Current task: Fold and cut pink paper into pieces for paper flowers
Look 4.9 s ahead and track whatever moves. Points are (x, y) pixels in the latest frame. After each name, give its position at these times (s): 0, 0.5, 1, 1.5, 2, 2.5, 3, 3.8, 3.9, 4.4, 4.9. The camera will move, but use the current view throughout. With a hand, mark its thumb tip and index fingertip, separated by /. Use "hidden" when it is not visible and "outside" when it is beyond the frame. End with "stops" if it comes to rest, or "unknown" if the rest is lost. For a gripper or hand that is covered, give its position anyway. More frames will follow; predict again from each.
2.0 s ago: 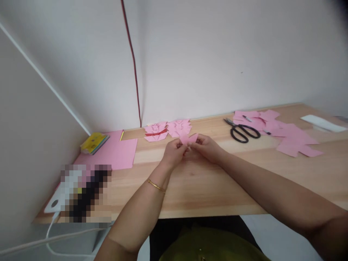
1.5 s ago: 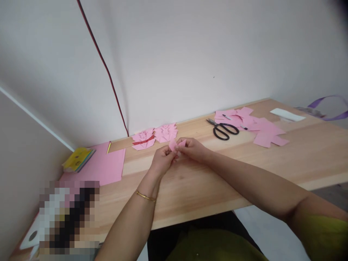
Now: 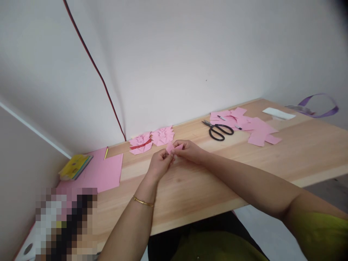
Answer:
small folded pink paper piece: (172, 148) (174, 146) (179, 155) (173, 147) (173, 146) (173, 150) (173, 145) (169, 146) stops
left hand: (176, 153)/(172, 159) (173, 152)/(172, 156) (175, 156)/(173, 160) (172, 151)/(171, 157) (171, 151)/(169, 157) (170, 152)/(172, 156) (170, 149)/(170, 151) (171, 150)/(171, 152) (171, 150)/(171, 151) (173, 151)/(172, 153) (174, 153)/(173, 154)
right hand: (173, 153)/(174, 153) (173, 152)/(172, 150) (173, 149)/(177, 155) (173, 152)/(174, 153) (174, 150)/(176, 152) (176, 149)/(173, 150) stops

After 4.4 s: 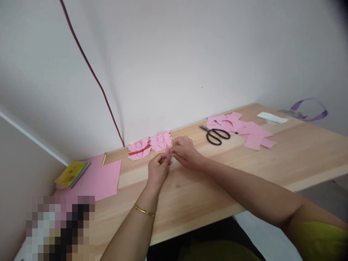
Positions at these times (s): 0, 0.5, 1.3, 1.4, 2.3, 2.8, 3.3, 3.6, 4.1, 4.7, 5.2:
left hand: (171, 157)/(171, 158) (172, 158)/(172, 159) (170, 157)/(171, 157) (171, 157)/(171, 158) (173, 159)/(171, 163) (172, 157)/(172, 162) (170, 155)/(171, 162) (173, 159)/(169, 164) (172, 160)/(168, 166) (169, 156)/(168, 158) (167, 155)/(166, 158)
right hand: (174, 154)/(173, 156) (173, 155)/(173, 154) (172, 155)/(172, 156) (172, 155)/(172, 156) (173, 157)/(179, 158) (176, 157)/(180, 159) (175, 159)/(178, 159) (174, 151)/(180, 157) (174, 158)/(179, 160) (171, 156)/(173, 157) (171, 155)/(173, 157)

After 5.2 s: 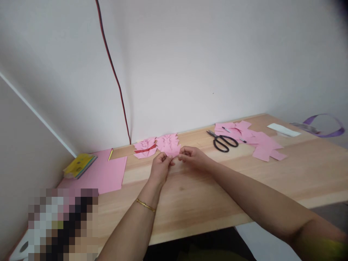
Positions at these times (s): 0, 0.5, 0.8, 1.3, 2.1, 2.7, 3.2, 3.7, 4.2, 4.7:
left hand: (174, 156)/(172, 159) (177, 158)/(175, 162) stops
right hand: (178, 156)/(179, 158) (178, 158)/(178, 157) (178, 159)/(178, 158) (179, 158)/(181, 161) (179, 154)/(180, 160) (178, 156)/(181, 162) (178, 158)/(177, 157) (181, 153)/(180, 138) (179, 158)/(178, 152) (178, 161)/(178, 157)

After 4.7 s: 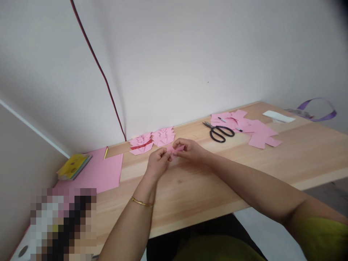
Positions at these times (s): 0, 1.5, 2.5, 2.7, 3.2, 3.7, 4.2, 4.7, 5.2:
left hand: (171, 152)/(172, 158) (171, 152)/(166, 156) (174, 153)/(172, 157) (175, 159)/(173, 161) (176, 158)/(176, 159) stops
right hand: (175, 155)/(174, 150) (175, 149)/(173, 143) (177, 154)/(176, 153) (177, 157)/(177, 156) (179, 153)/(178, 153) (178, 152)/(178, 152) (179, 152)/(177, 149) stops

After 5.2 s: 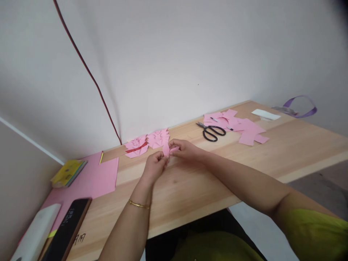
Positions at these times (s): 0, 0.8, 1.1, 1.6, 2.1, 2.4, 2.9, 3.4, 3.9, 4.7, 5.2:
small folded pink paper piece: (168, 150) (169, 146) (169, 148) (172, 156) (173, 153) (171, 150) (173, 150) (172, 150) (169, 153) (168, 155) (167, 157)
right hand: (172, 154)/(169, 151) (170, 151)/(172, 148) (170, 153)/(169, 148) (169, 154)/(171, 154) (171, 155)/(169, 152) (170, 152)/(168, 152) (170, 151)/(176, 157) (170, 153)/(174, 157) (169, 148)/(173, 154) (169, 155)/(168, 155) (169, 156)/(168, 157)

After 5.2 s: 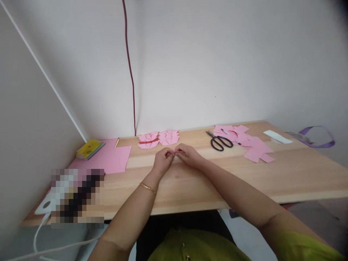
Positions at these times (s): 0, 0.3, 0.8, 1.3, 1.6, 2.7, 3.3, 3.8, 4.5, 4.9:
small folded pink paper piece: (175, 153) (175, 151) (173, 148) (172, 146) (172, 147) (173, 146) (175, 148) (176, 148) (174, 149) (174, 146)
left hand: (173, 154)/(175, 154) (174, 154)/(175, 154) (172, 151)/(171, 152) (174, 151)/(172, 152) (173, 150)/(170, 153) (174, 151)/(171, 154) (175, 152)/(171, 156) (174, 152)/(173, 156) (168, 147)/(169, 153) (174, 151)/(170, 152)

